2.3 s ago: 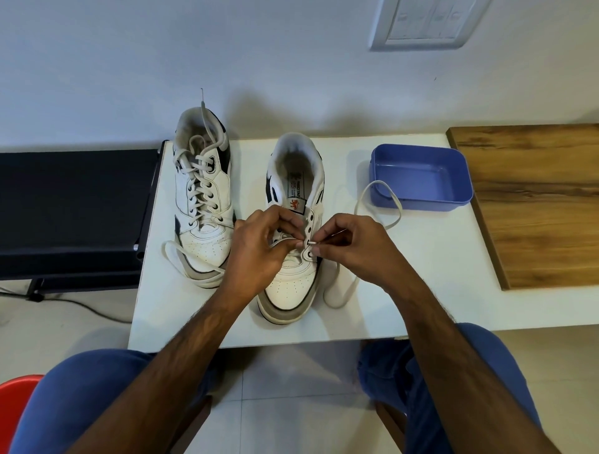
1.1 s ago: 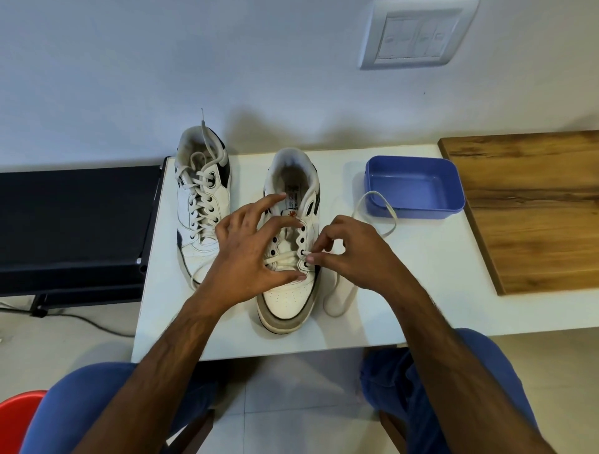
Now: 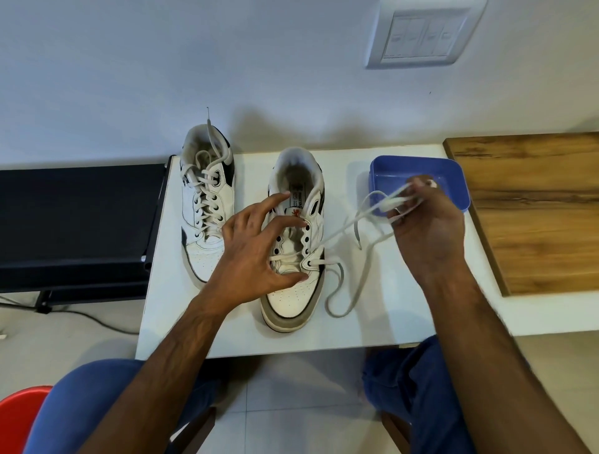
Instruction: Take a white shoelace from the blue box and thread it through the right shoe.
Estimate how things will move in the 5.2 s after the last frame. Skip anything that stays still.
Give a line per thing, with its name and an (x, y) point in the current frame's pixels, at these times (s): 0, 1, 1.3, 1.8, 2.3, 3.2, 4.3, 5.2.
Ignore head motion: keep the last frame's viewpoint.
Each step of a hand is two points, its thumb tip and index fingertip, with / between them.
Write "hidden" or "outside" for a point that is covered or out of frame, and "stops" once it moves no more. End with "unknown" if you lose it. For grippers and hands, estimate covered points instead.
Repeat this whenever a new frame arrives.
white shoelace: (379, 208) (359, 229) (343, 229) (339, 231) (369, 216) (311, 237) (327, 239) (321, 234)
left hand: (307, 277)/(301, 223) (307, 277)/(303, 223) (308, 277)/(303, 223) (307, 276)/(302, 223) (318, 274)/(317, 266) (297, 227)/(303, 223) (291, 241)/(294, 256) (283, 290)/(262, 287)
right hand: (404, 185)/(406, 190) (356, 207)/(360, 214) (318, 234)/(329, 232) (319, 235)/(328, 249) (365, 192)/(357, 195) (306, 254)/(312, 247) (334, 203)/(324, 224) (380, 184)/(386, 203)

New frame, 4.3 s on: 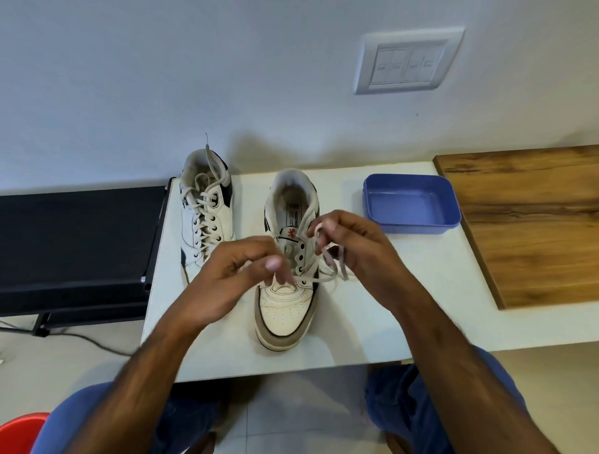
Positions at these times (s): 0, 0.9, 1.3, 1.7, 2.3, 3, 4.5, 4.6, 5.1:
white shoelace: (320, 257) (315, 253) (344, 264) (306, 266) (291, 280) (279, 277) (282, 281) (276, 276) (274, 276)
left hand: (285, 261)/(289, 275) (278, 309)/(259, 306) (341, 375)/(342, 369) (277, 253)/(283, 235) (277, 261)/(271, 250) (266, 257)/(259, 248) (266, 263)/(257, 275) (250, 249)/(252, 264) (267, 257)/(255, 260)
right hand: (326, 223)/(318, 242) (370, 203)/(377, 221) (351, 210)/(342, 210) (309, 248)/(294, 239) (290, 259)/(282, 249) (280, 266)/(280, 263) (283, 261)/(269, 259) stops

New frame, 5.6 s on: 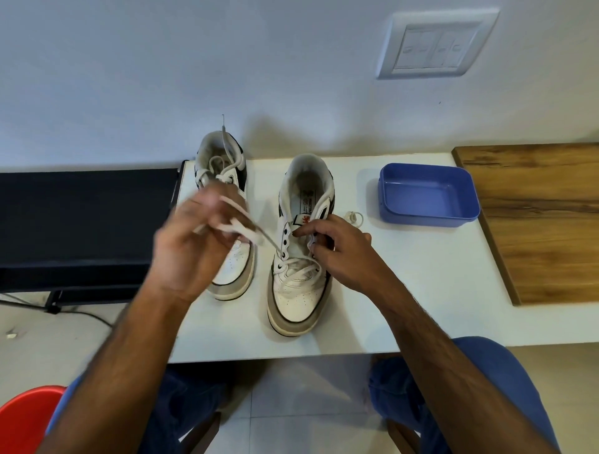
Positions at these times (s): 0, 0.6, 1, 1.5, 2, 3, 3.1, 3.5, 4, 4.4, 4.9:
white shoelace: (257, 234) (293, 265) (234, 227) (296, 265) (300, 266) (276, 247) (277, 261) (275, 260) (275, 251) (276, 270) (288, 266)
left hand: (235, 208)/(230, 225) (293, 255)/(272, 253) (205, 189)/(193, 223) (290, 255)/(272, 256) (281, 256)/(276, 266) (245, 248)/(268, 230) (234, 243)/(257, 223) (259, 239)/(277, 219) (262, 246)/(283, 204) (240, 205)/(264, 199) (298, 234)/(295, 225)
right hand: (315, 244)/(291, 231) (312, 244)/(291, 233) (316, 245)/(293, 233) (319, 260)/(322, 250) (325, 253)/(327, 254) (297, 267)/(291, 263) (306, 275)/(308, 286) (294, 255)/(295, 249) (266, 263)/(280, 246) (277, 274)/(266, 259) (294, 250)/(296, 240)

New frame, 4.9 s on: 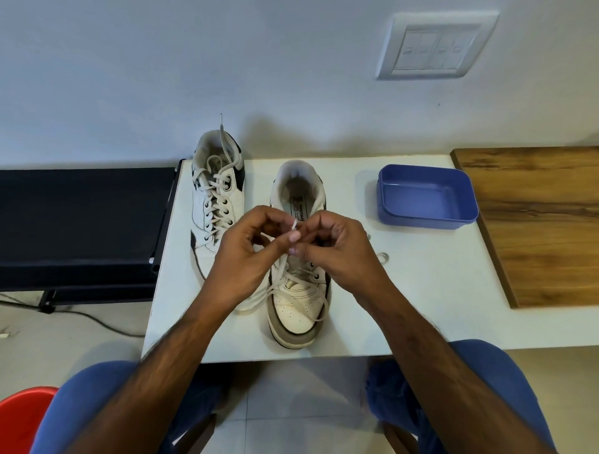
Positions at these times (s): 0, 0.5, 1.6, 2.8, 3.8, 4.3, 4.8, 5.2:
white shoelace: (285, 267) (301, 276) (307, 272) (311, 270) (332, 254) (309, 266) (354, 246) (313, 262)
left hand: (296, 234)/(293, 226) (295, 248)/(303, 240) (304, 250)/(307, 245) (306, 252)/(311, 244) (313, 261)/(309, 239) (296, 230)/(298, 216) (296, 236)/(297, 223) (297, 236)/(298, 223)
right hand: (292, 251)/(294, 241) (310, 233)/(325, 242) (323, 239)/(325, 250) (320, 236)/(324, 249) (365, 229)/(364, 234) (318, 246)/(323, 245) (398, 191)/(408, 203) (315, 255)/(322, 252)

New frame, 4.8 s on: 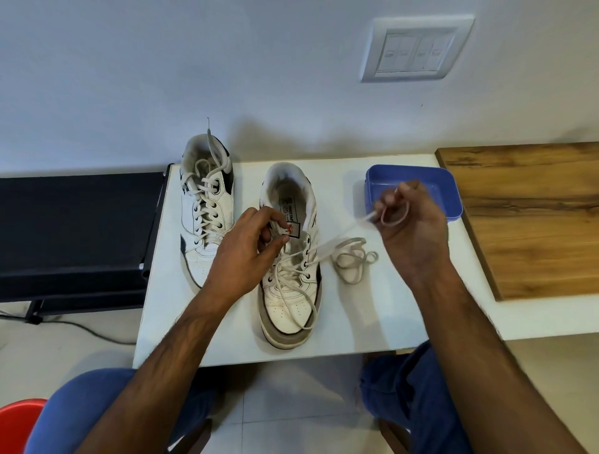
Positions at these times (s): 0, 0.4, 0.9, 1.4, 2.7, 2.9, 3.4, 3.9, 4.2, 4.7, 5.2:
white shoelace: (342, 245) (302, 262) (341, 249) (349, 245) (328, 241) (325, 242) (330, 271) (288, 263) (282, 263) (275, 258) (279, 261)
left hand: (285, 237)/(286, 224) (286, 237)/(286, 224) (286, 237)/(287, 224) (285, 239)/(287, 226) (312, 260)/(310, 243) (273, 237)/(283, 225) (285, 237)/(275, 214) (273, 240)/(264, 215) (271, 240)/(263, 215) (271, 240)/(264, 212) (274, 256)/(266, 262)
right hand: (383, 191)/(393, 202) (305, 256)/(311, 253) (335, 211)/(350, 221) (345, 211)/(345, 218) (328, 274)/(338, 262) (342, 269)/(343, 264) (298, 253)/(296, 249) (286, 257)/(285, 255) (282, 257)/(287, 255) (275, 250)/(276, 250) (286, 248)/(276, 230)

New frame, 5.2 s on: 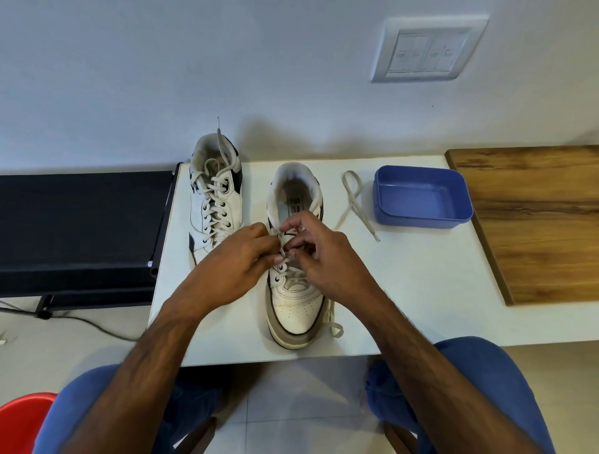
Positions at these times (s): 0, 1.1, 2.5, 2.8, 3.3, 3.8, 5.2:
white shoelace: (288, 260) (255, 229) (289, 256) (254, 236) (289, 258) stops
left hand: (283, 256)/(274, 262) (212, 200)/(216, 215) (283, 249)/(274, 258) (231, 201)/(225, 225) (278, 264)/(271, 250) (277, 258)/(275, 246) (269, 245)/(266, 256)
right hand: (295, 248)/(285, 229) (316, 236)/(296, 222) (339, 244)/(295, 223) (341, 246)/(295, 224) (301, 261)/(303, 254) (300, 252)/(306, 251) (299, 248)/(294, 248)

